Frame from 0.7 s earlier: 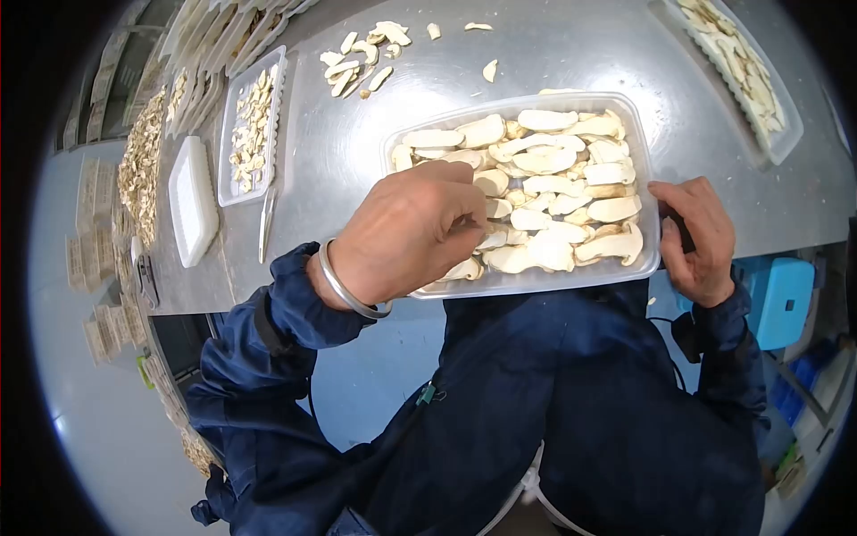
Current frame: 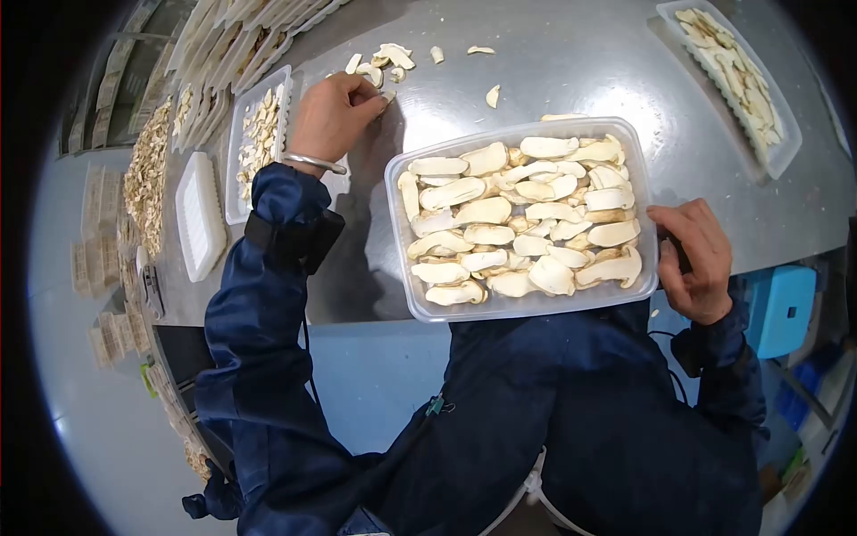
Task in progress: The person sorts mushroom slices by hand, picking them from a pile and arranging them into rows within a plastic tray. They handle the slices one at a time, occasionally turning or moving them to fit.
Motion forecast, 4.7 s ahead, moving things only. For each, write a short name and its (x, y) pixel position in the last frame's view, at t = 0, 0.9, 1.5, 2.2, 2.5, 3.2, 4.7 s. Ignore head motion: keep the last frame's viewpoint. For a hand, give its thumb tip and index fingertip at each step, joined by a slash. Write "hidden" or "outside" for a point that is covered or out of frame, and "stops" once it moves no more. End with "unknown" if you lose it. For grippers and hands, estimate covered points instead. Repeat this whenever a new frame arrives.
small cream mushroom slice: (386, 96) (506, 270) (518, 260) stops
oblong cream mushroom slice: hidden hidden (399, 57) (554, 192) (553, 204) (552, 230) (552, 230)
narrow white mushroom slice: (350, 93) (350, 93) (350, 93) (350, 93) (350, 93) (348, 89) (444, 278)
left hand: (378, 102)/(368, 100) (494, 274)/(489, 268) (385, 60)/(408, 44) (533, 201)/(537, 190) (551, 218)/(556, 212) (327, 93)/(333, 81) (418, 283)/(415, 277)

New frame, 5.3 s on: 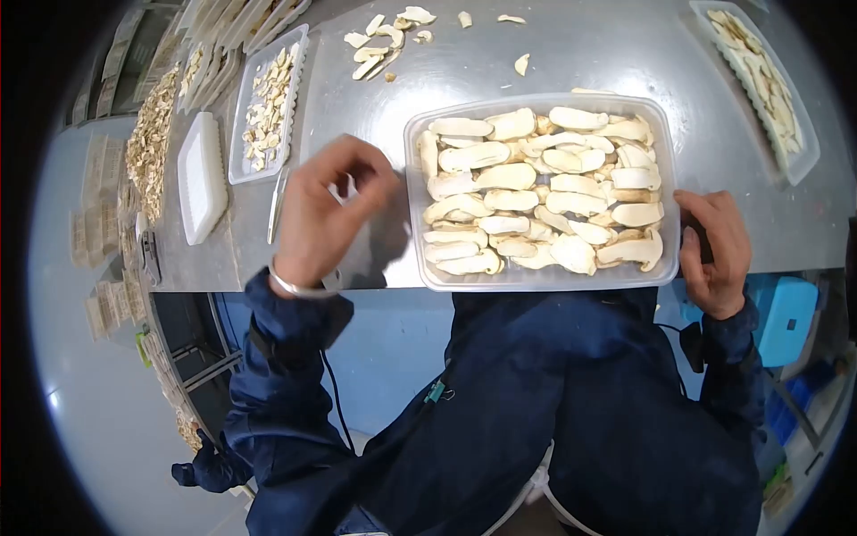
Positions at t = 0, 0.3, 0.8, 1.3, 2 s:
slender pale mushroom slice: (367, 66) (367, 66) (391, 118) (463, 251) (457, 265)
thin brown-edged mushroom slice: (380, 66) (380, 66) (391, 131) (395, 118) (395, 118)
left hand: (380, 179)/(377, 171) (340, 81)/(339, 74) (375, 131)/(373, 131) (442, 265)/(440, 257) (365, 61)/(380, 42)

